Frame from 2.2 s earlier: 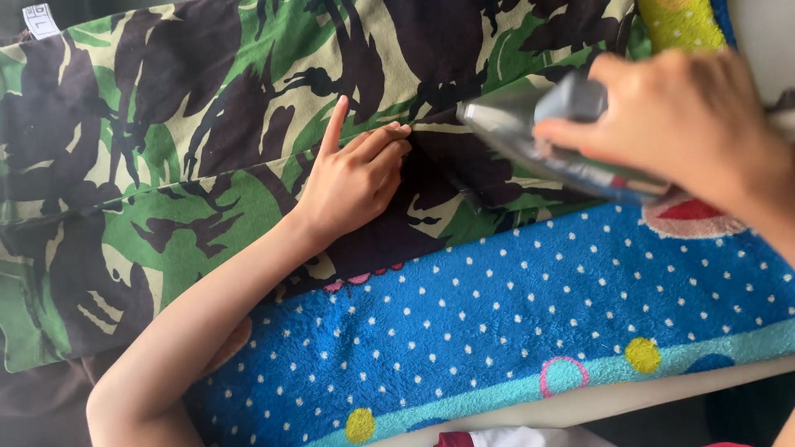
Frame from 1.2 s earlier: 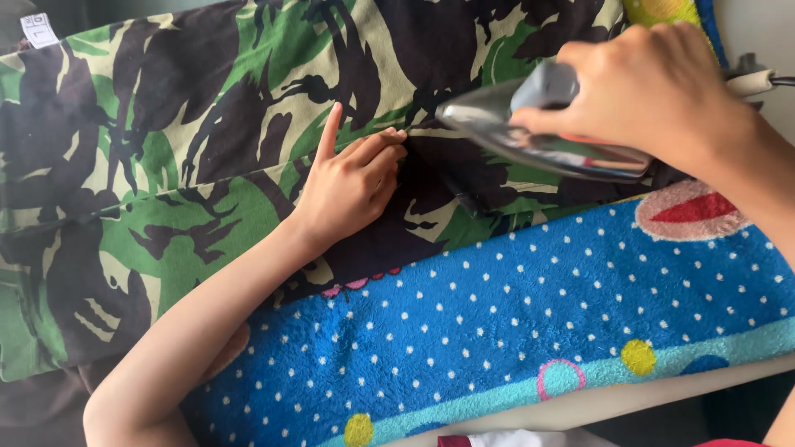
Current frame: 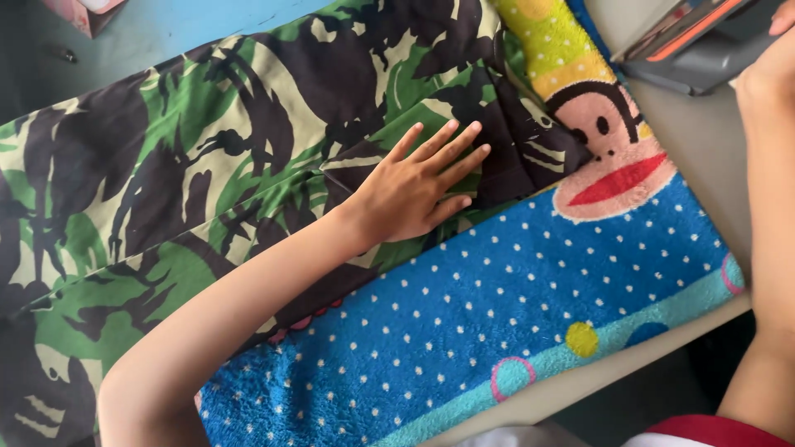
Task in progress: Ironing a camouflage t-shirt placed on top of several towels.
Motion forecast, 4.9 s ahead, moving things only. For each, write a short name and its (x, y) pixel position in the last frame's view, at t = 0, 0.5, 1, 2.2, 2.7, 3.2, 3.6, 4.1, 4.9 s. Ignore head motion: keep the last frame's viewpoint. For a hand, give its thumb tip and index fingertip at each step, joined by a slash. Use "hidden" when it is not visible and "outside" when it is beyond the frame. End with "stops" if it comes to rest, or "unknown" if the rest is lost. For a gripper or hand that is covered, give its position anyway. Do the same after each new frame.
camouflage t-shirt: (261, 192) (261, 192) (261, 192) (245, 215) (263, 216) (283, 237) (248, 251) (259, 245) (239, 269)
left hand: (466, 201)/(485, 147) (463, 207)/(481, 152) (329, 257)/(332, 197) (71, 156)/(34, 118) outside outside outside outside (211, 310)/(207, 268)

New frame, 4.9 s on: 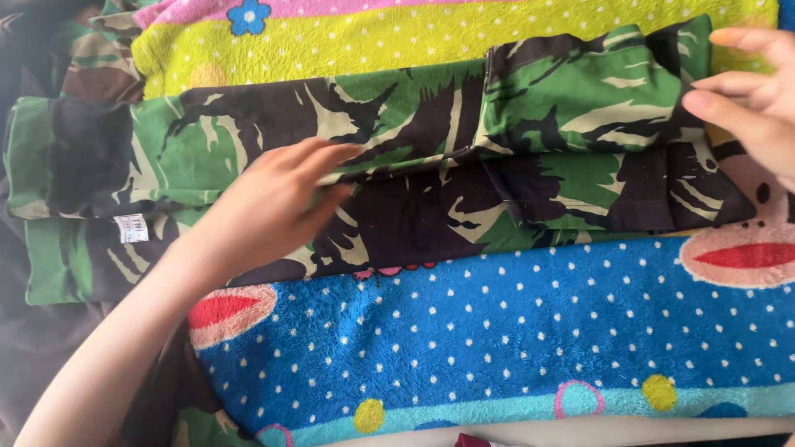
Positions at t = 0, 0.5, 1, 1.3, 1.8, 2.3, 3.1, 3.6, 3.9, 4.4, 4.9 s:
left hand: (348, 193)/(357, 152) (479, 174)/(478, 92) (467, 169)/(487, 129) (464, 184)/(467, 95) (463, 179)/(465, 97) (449, 157)/(465, 95) stops
right hand: (688, 103)/(710, 43) (704, 188)/(688, 145) (622, 99)/(642, 61) (616, 91)/(657, 27) (615, 95)/(674, 20) (612, 97)/(670, 22) (607, 97)/(658, 26) stops

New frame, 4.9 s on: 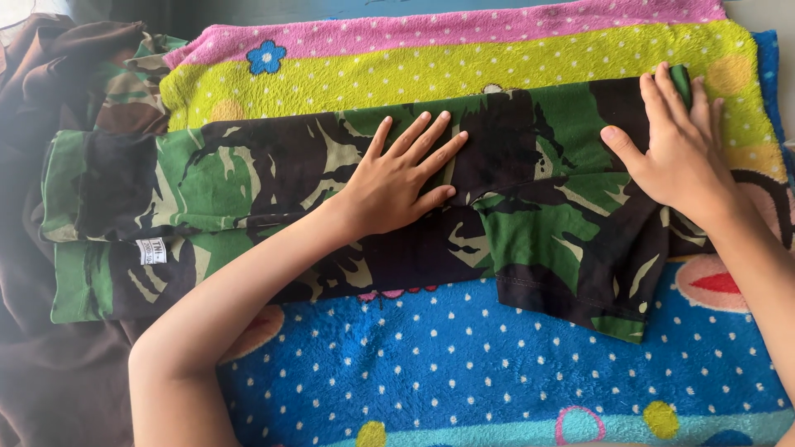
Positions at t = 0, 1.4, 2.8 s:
left hand: (451, 191)/(464, 133) (449, 190)/(461, 133) (410, 186)/(419, 123)
right hand: (604, 134)/(649, 70) (604, 132)/(647, 70) (496, 163)/(508, 86)

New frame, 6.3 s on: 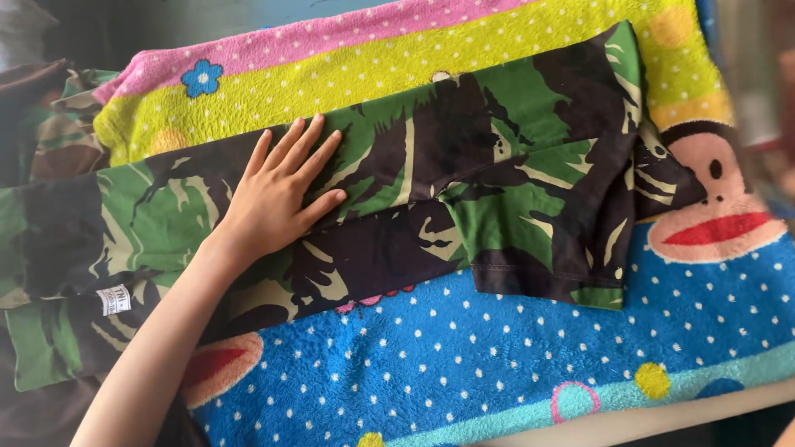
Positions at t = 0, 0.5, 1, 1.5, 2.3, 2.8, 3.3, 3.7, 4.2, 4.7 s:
grey and chrome iron: hidden hidden (574, 133) (547, 135) (434, 136) (361, 167) (321, 166) (296, 178) (280, 179) (306, 150)
left hand: (341, 194)/(333, 131) (339, 195)/(332, 132) (336, 196)/(328, 131) (334, 197)/(326, 133) (238, 251)/(206, 146) (211, 266)/(173, 145) (206, 267)/(157, 137) (188, 271)/(133, 145) (177, 277)/(119, 152) (177, 277)/(121, 152)

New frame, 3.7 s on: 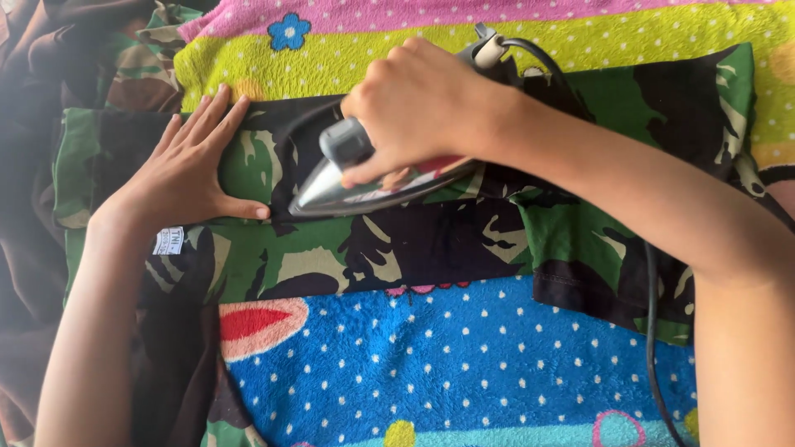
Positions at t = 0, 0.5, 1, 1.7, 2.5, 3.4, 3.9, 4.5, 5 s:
grey and chrome iron: (391, 151) (374, 150) (403, 126) (593, 99) (689, 128) (705, 134) stops
left hand: (266, 223)/(242, 94) (254, 227)/(226, 98) (253, 227)/(228, 99) (255, 227)/(228, 101) (438, 178)/(449, 107) (441, 189)/(450, 104) stops
right hand: (349, 177)/(384, 111) (327, 171)/(372, 112) (364, 136)/(407, 87) (546, 100)/(572, 79) (645, 113)/(695, 83) (683, 104)/(745, 81) (682, 101)/(758, 82) (677, 98)/(753, 83) (677, 97)/(752, 82)

